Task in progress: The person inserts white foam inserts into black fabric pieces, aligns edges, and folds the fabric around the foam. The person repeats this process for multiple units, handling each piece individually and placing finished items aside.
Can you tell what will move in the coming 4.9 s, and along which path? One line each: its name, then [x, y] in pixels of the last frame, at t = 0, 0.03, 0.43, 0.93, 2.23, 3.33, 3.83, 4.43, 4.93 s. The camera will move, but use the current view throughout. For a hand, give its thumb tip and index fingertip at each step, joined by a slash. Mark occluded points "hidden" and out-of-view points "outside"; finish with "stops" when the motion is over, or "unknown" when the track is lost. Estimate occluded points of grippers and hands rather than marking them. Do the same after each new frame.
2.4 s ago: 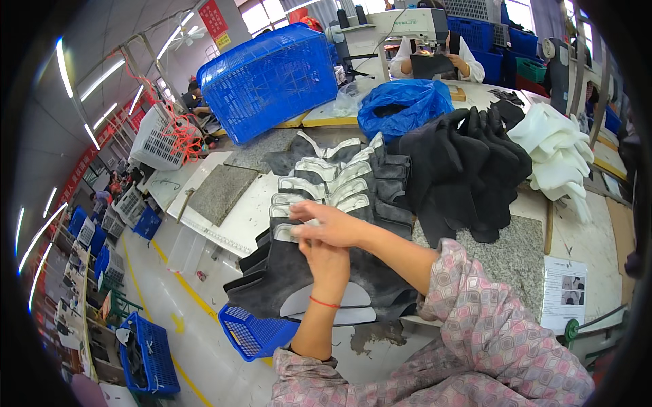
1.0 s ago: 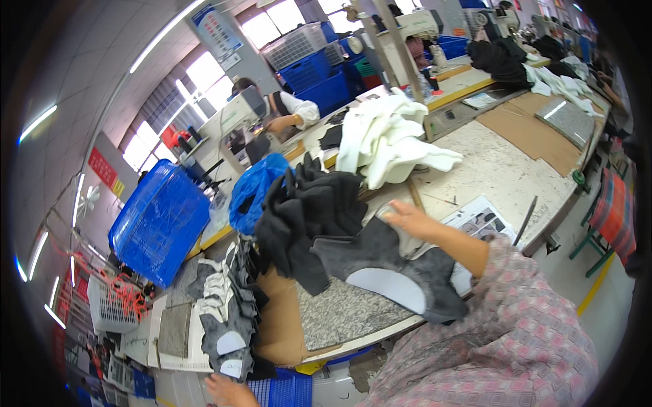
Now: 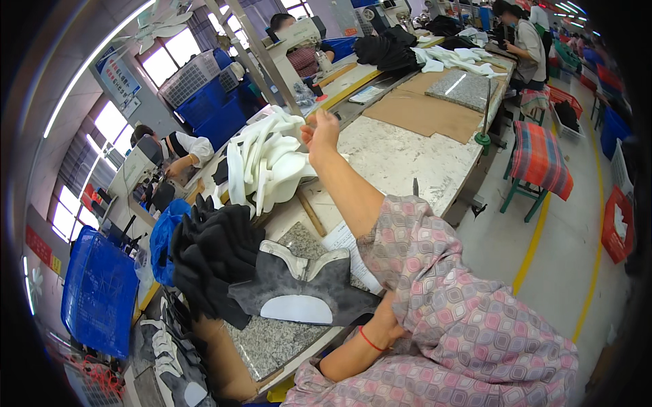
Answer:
white foam insert: hidden hidden hidden hidden [268, 170] [360, 298] [360, 284] [379, 321] [372, 302]
left hand: [399, 275]/[421, 267] [402, 279]/[426, 272] [425, 336]/[419, 311] [276, 319]/[263, 314] [265, 355]/[272, 353] [345, 323]/[333, 297] [362, 291]/[337, 270] [368, 341]/[351, 311] [342, 320]/[319, 295]
right hand: [315, 108]/[314, 111] [308, 106]/[312, 104] [310, 249]/[298, 238] [412, 298]/[412, 282] [270, 154]/[270, 141] [382, 287]/[376, 272] [349, 323]/[355, 264] [374, 327]/[366, 304] [362, 304]/[358, 287]

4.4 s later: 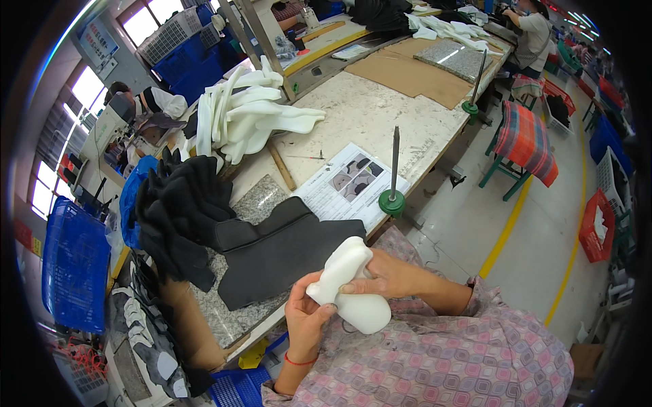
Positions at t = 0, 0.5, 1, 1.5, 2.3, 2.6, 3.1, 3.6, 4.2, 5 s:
black and grey fabric shoe upper: [282, 251] [282, 251] [289, 270] [283, 333] [348, 316] [360, 317] [363, 306] [358, 319] [360, 318] [357, 306]
white foam insert: [348, 285] [342, 263] [313, 220] [332, 306] [393, 255] [400, 267] [423, 196] [309, 277] [317, 276] [315, 274]
left hand: [336, 308]/[319, 272] [309, 282]/[284, 254] [264, 263]/[251, 249] [261, 333]/[263, 310] [315, 307]/[326, 287] [318, 310]/[318, 281] [317, 323]/[311, 309] [320, 330]/[297, 289] [321, 324]/[294, 289] [305, 309]/[305, 289]
right hand: [343, 292]/[335, 265] [330, 265]/[327, 246] [289, 215]/[290, 218] [316, 320]/[289, 289] [381, 245]/[368, 231] [394, 264]/[381, 249] [427, 214]/[396, 191] [311, 264]/[283, 262] [326, 274]/[293, 269] [335, 234]/[333, 225]

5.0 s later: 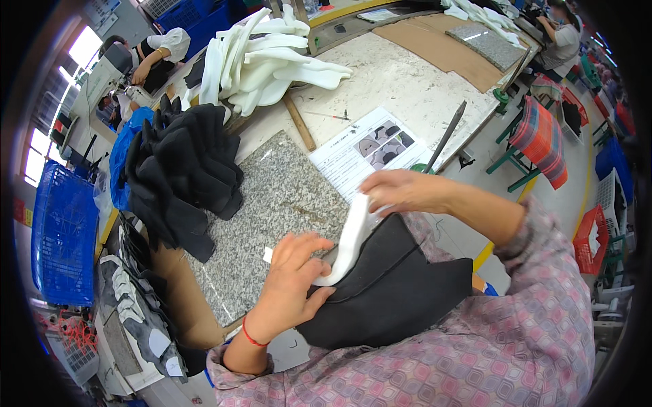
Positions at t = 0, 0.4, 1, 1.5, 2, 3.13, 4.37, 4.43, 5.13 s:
black and grey fabric shoe upper: [385, 290] [382, 280] [378, 278] [383, 291] [393, 288] [387, 293] [357, 295] stops
white foam insert: [341, 252] [347, 243] [345, 240] [351, 245] [363, 248] [331, 245] [320, 250] stops
left hand: [326, 292]/[331, 270] [340, 288]/[337, 253] [348, 282]/[340, 256] [352, 273]/[340, 263] [363, 277]/[352, 262] [319, 290]/[315, 288] [304, 277]/[291, 266] [305, 275]/[293, 265] [320, 272]/[303, 246]
right hand: [371, 209]/[362, 196] [390, 236]/[395, 221] [386, 227]/[396, 216] [392, 246]/[387, 222] [409, 240]/[392, 226] [357, 263]/[358, 243] [347, 277]/[328, 251] [343, 271]/[331, 246] [335, 273]/[338, 253]

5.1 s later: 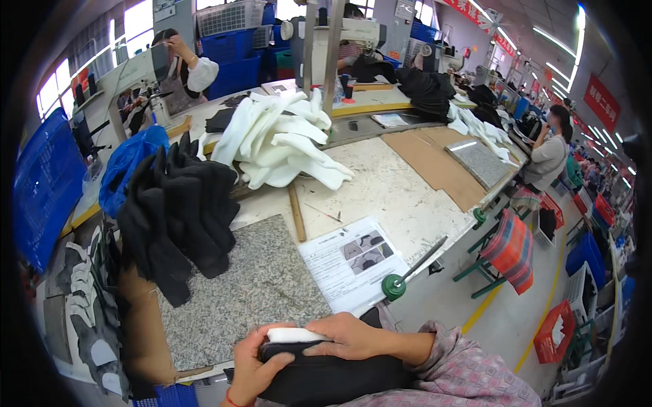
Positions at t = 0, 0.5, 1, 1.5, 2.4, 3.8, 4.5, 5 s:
black and grey fabric shoe upper: [326, 374] [310, 364] [233, 319] [235, 310] [266, 314] [267, 329] [256, 270] [254, 268]
white foam insert: [295, 335] [275, 322] [282, 303] [290, 295] [283, 314] hidden hidden hidden
left hand: [295, 351]/[283, 326] [250, 319]/[253, 301] [212, 322]/[204, 314] [215, 317]/[204, 314] [205, 331]/[207, 323] [251, 268]/[264, 261] [253, 230]/[266, 225] [261, 230]/[276, 220]
right hand: [306, 354]/[311, 338] [297, 365]/[324, 332] [290, 336]/[278, 321] [278, 321]/[277, 304] [283, 319]/[270, 311] [298, 319]/[310, 288] [320, 344]/[317, 326] [310, 333]/[314, 322]

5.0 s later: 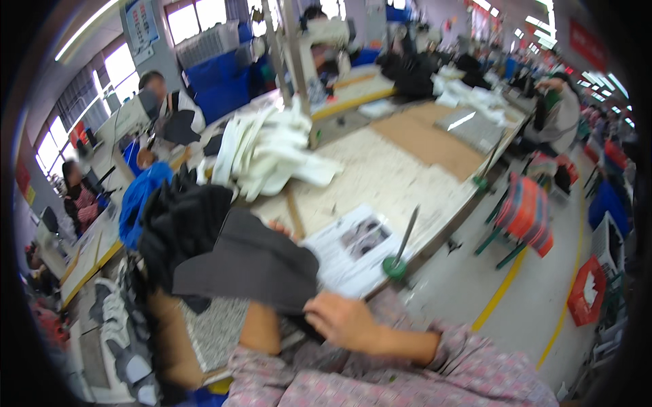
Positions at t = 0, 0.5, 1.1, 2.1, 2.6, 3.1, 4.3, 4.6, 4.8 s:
black and grey fabric shoe upper: [255, 267] [322, 299] [297, 326] [392, 272] [381, 237] [380, 245] [390, 243] stops
left hand: [260, 234]/[270, 223] [373, 276]/[376, 272] [184, 273]/[174, 265] [335, 296]/[336, 265] [345, 260]/[346, 242] [351, 251]/[354, 238] [369, 262]/[363, 244] stops
right hand: [310, 319]/[310, 307] [393, 306]/[381, 285] [320, 248]/[327, 257] [446, 222]/[435, 220] [397, 179]/[392, 181] [398, 205]/[382, 218] [383, 208]/[382, 204] stops

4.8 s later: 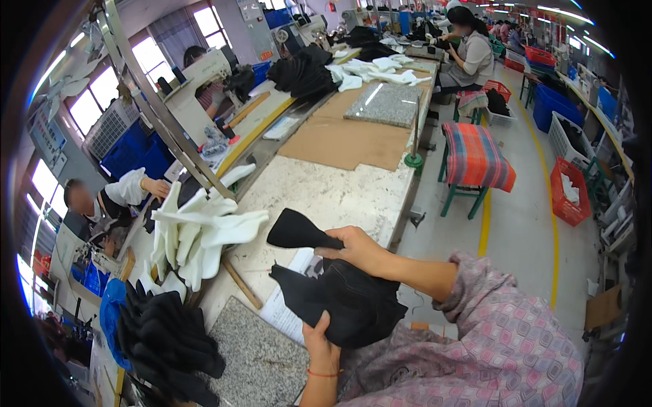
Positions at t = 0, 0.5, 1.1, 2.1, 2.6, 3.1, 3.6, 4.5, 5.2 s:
black and grey fabric shoe upper: [341, 287] [344, 287] [340, 291] [327, 285] [319, 272] [323, 265] [315, 263] [337, 266] [331, 266]
left hand: [329, 310]/[317, 292] [321, 302]/[316, 283] [308, 297]/[311, 282] [283, 326]/[289, 302] [283, 299]/[290, 280] [280, 295]/[292, 281] [277, 288]/[288, 273] [303, 288]/[307, 268] [310, 283]/[314, 266]
right hand: [316, 255]/[318, 249] [315, 243]/[318, 238] [308, 238]/[310, 235] [337, 224]/[331, 206] [320, 199]/[325, 194] [330, 221]/[332, 225] [333, 206]/[336, 213] [332, 227]/[325, 232] [320, 225]/[318, 241]

